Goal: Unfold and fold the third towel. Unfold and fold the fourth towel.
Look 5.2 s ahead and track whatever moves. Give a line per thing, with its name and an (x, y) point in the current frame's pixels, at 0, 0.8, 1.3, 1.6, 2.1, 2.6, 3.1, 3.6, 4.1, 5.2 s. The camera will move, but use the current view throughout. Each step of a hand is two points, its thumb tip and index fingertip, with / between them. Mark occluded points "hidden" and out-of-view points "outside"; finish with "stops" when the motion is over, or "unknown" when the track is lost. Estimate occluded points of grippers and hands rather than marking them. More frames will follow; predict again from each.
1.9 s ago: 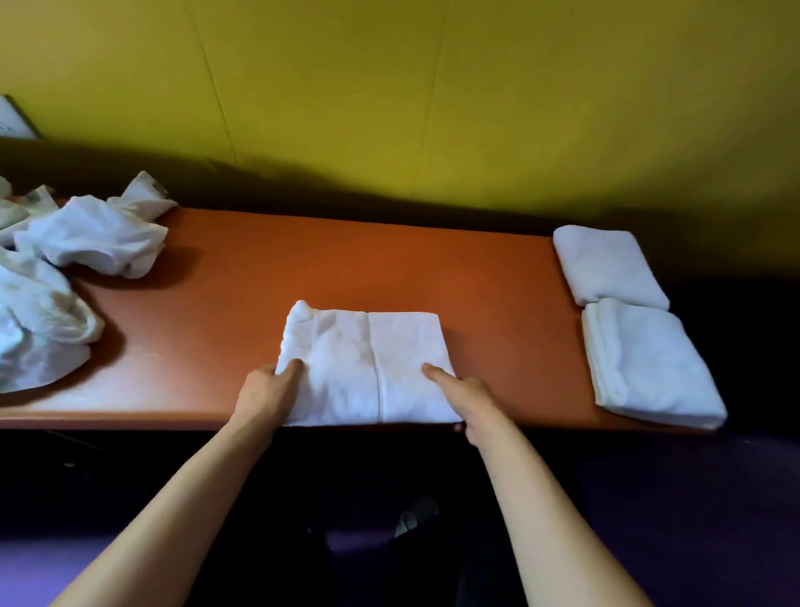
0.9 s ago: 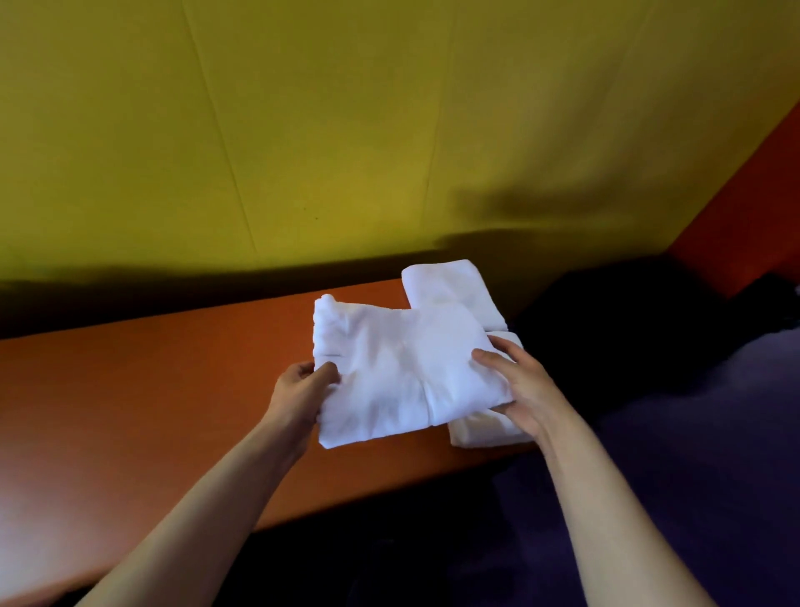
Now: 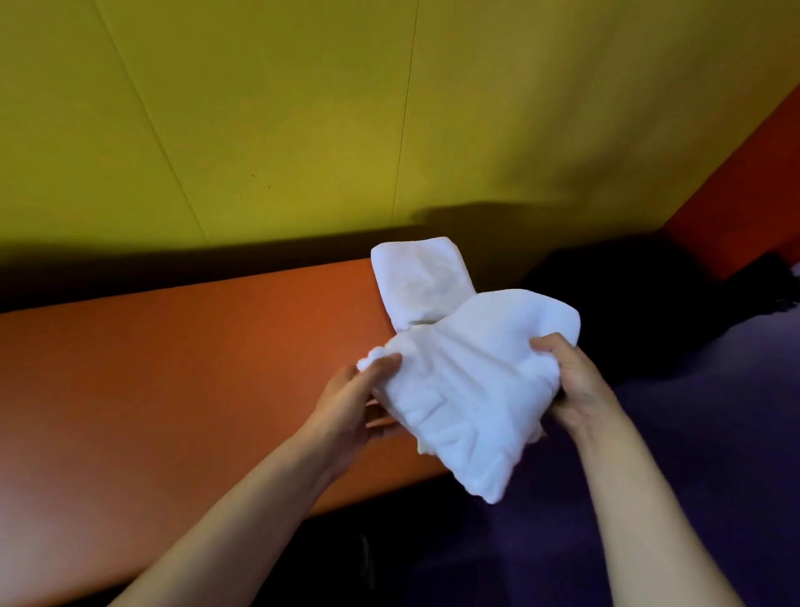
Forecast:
white towel: (475, 382) (470, 398) (468, 376) (466, 374) (477, 345) stops
left hand: (398, 364)/(399, 365) (441, 432)/(426, 438) (452, 403)/(421, 366) (464, 438)/(461, 396) (367, 468)/(374, 426) (38, 599)/(39, 545) outside outside outside outside
right hand: (526, 349)/(515, 338) (499, 340)/(522, 336) (497, 336)/(517, 310) (495, 365)/(507, 338) (434, 414)/(436, 377) (192, 498)/(201, 442) outside outside outside outside

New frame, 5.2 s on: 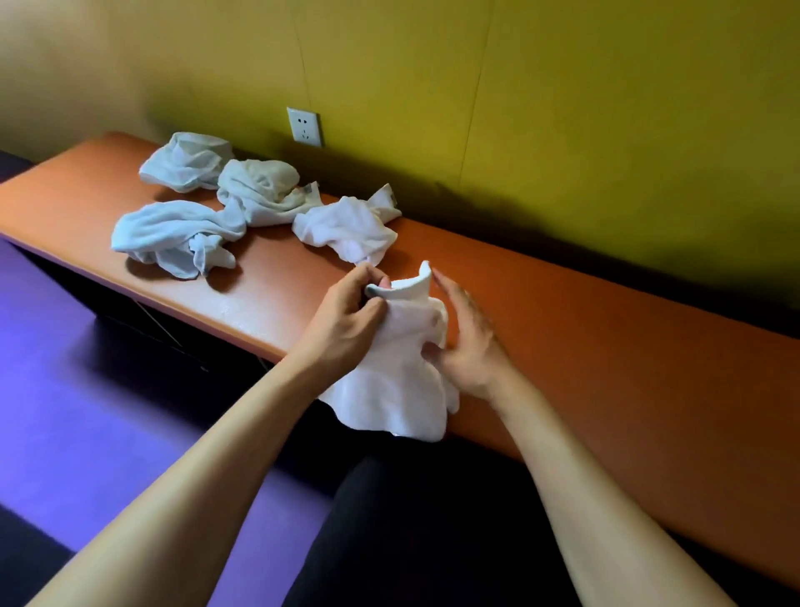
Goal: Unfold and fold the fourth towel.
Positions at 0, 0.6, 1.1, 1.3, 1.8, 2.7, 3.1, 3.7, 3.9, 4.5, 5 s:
white towel with green lettering: (394, 363) (472, 311) (688, 296) (721, 287) (652, 370) (579, 379) (563, 361) (556, 348) (565, 357) (591, 366) (604, 355)
left hand: (379, 302)/(387, 300) (443, 200)/(442, 178) outside/(588, 107) outside/(548, 30) (374, 7)/(383, 63) (396, 211)/(394, 221) (426, 223)/(430, 237) (619, 375)/(611, 357) (723, 471)/(723, 443) (766, 503)/(764, 481) (726, 418)/(700, 437)
right hand: (415, 343)/(426, 273) (562, 295)/(589, 285) (798, 262)/outside outside outside outside outside/(798, 336) (750, 372)/(749, 353) (769, 379)/(772, 370) (784, 380)/(782, 383) (774, 298)/(771, 301)

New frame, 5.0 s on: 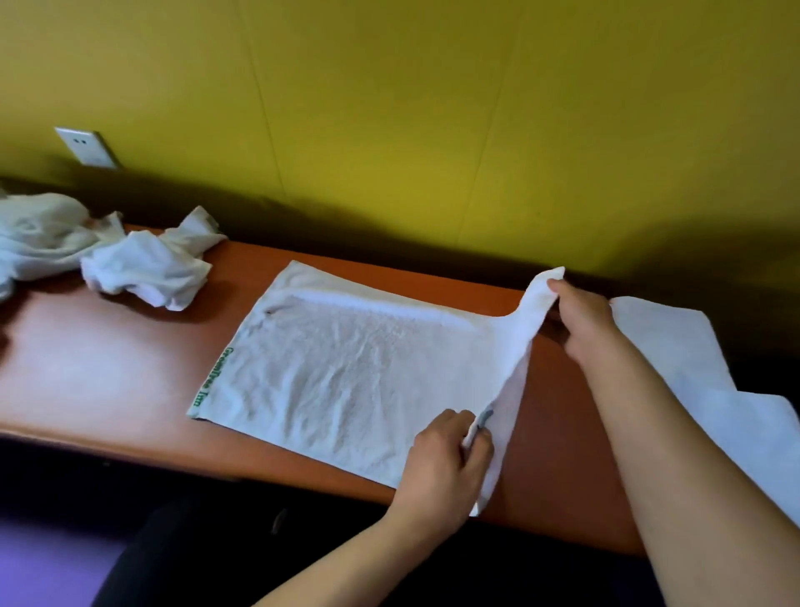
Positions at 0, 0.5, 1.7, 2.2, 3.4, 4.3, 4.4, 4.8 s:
white towel with green lettering: (381, 382) (315, 371) (306, 370) (285, 452) (323, 405) (378, 431) (378, 431) (366, 450)
left hand: (482, 426)/(459, 453) (274, 362)/(277, 371) (198, 398)/(189, 424) (140, 491)/(168, 474) (254, 371)/(253, 356) (360, 508)/(358, 465) (342, 560)/(354, 482) (327, 480)/(319, 471)
right hand: (544, 285)/(545, 286) (367, 235)/(363, 242) (381, 450)/(391, 455) (422, 486)/(420, 490) (408, 359)/(409, 341) (369, 558)/(397, 470) (397, 555)/(396, 472) (409, 491)/(419, 477)

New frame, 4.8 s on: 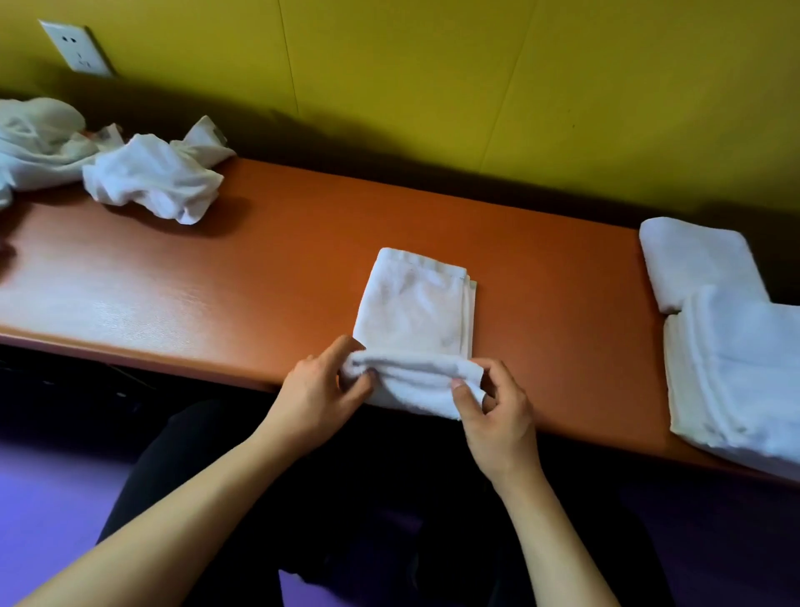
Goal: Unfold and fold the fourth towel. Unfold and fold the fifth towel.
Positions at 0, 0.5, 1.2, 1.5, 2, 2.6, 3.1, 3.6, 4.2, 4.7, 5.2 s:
white towel with green lettering: (416, 332) (412, 347) (404, 336) (405, 355) (498, 290) (696, 236) (674, 252) (703, 246) stops
white towel with gray tag: (156, 173) (156, 173) (156, 173) (156, 173) (156, 173) (156, 173) (156, 173) (156, 173) (156, 173) (156, 173) (171, 183)
left hand: (368, 373)/(358, 367) (359, 340)/(350, 290) (355, 324)/(338, 313) (368, 336)/(346, 308) (495, 271)/(500, 238) (705, 230)/(711, 192) (691, 263)/(692, 245) (572, 279)/(564, 256) (303, 287)/(299, 267) (197, 242)/(181, 201) (191, 229)/(195, 217)
right hand: (454, 382)/(461, 373) (453, 339)/(468, 328) (444, 340)/(459, 355) (445, 350)/(443, 362) (586, 275)/(585, 275) (794, 234)/(789, 241) (757, 258)/(751, 247) (606, 278)/(608, 245) (367, 278)/(368, 244) (253, 253)/(252, 223) (266, 267)/(265, 239)

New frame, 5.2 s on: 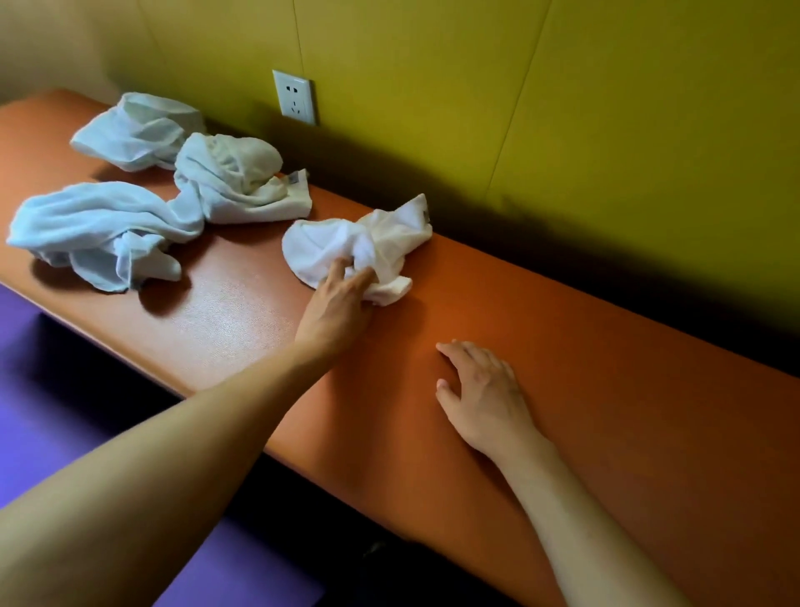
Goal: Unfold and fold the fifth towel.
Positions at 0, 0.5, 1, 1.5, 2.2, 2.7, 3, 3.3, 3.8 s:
white towel with gray tag: (356, 248) (479, 391) (540, 433) (566, 475) (718, 573) (713, 598) outside outside outside
left hand: (362, 302)/(369, 289) (473, 496)/(484, 471) (448, 363)/(438, 387) outside unknown
right hand: (439, 374)/(442, 335) (554, 454)/(558, 426) (798, 496)/(798, 477) (632, 601)/(714, 527) outside outside outside outside unknown

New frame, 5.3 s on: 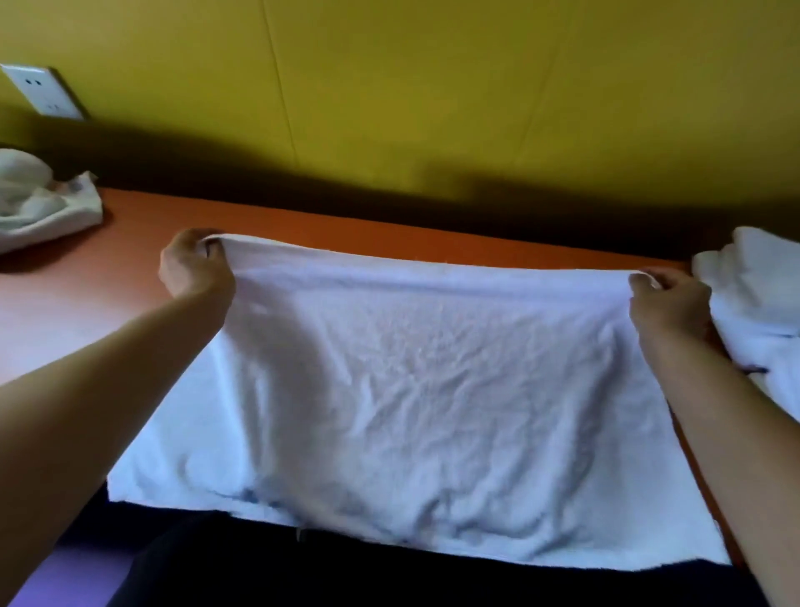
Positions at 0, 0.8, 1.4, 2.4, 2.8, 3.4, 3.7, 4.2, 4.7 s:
white towel with gray tag: (419, 407) (417, 371) (433, 370) (491, 393) (453, 387) (325, 370) (305, 382) (327, 364) (334, 375)
left hand: (206, 243)/(214, 231) (257, 209)/(235, 217) (428, 332)/(424, 303) (744, 542)/(710, 531) (604, 472)/(570, 515) (212, 386)/(214, 404) (168, 403)/(169, 416) (181, 409)/(156, 402) (181, 422)/(165, 431)
right hand: (638, 276)/(634, 275) (590, 310)/(593, 300) (593, 289)/(596, 270) (700, 284)/(694, 291) (663, 217)/(666, 220) (370, 151)/(366, 157) (301, 172)/(303, 184) (403, 360)/(408, 362) (451, 484)/(459, 481)

